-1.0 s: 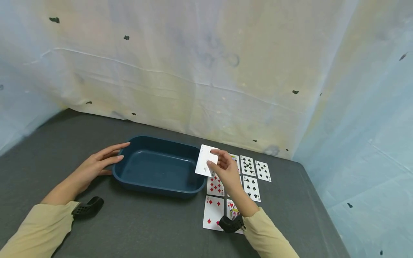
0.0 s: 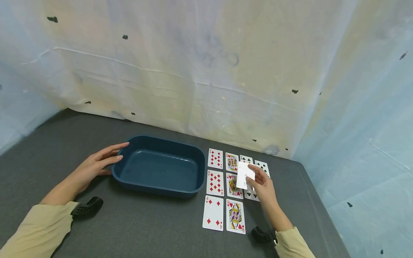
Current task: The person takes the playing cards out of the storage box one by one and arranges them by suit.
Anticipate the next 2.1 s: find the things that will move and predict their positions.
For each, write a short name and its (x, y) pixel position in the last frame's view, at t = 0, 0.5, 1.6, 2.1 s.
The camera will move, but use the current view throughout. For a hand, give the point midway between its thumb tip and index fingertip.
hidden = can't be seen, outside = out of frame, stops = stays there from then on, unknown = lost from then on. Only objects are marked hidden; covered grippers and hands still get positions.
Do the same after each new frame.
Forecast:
two of spades playing card: (246, 176) (263, 185) (268, 192) (268, 193)
right hand: (245, 172) (262, 181) (262, 192) (262, 193)

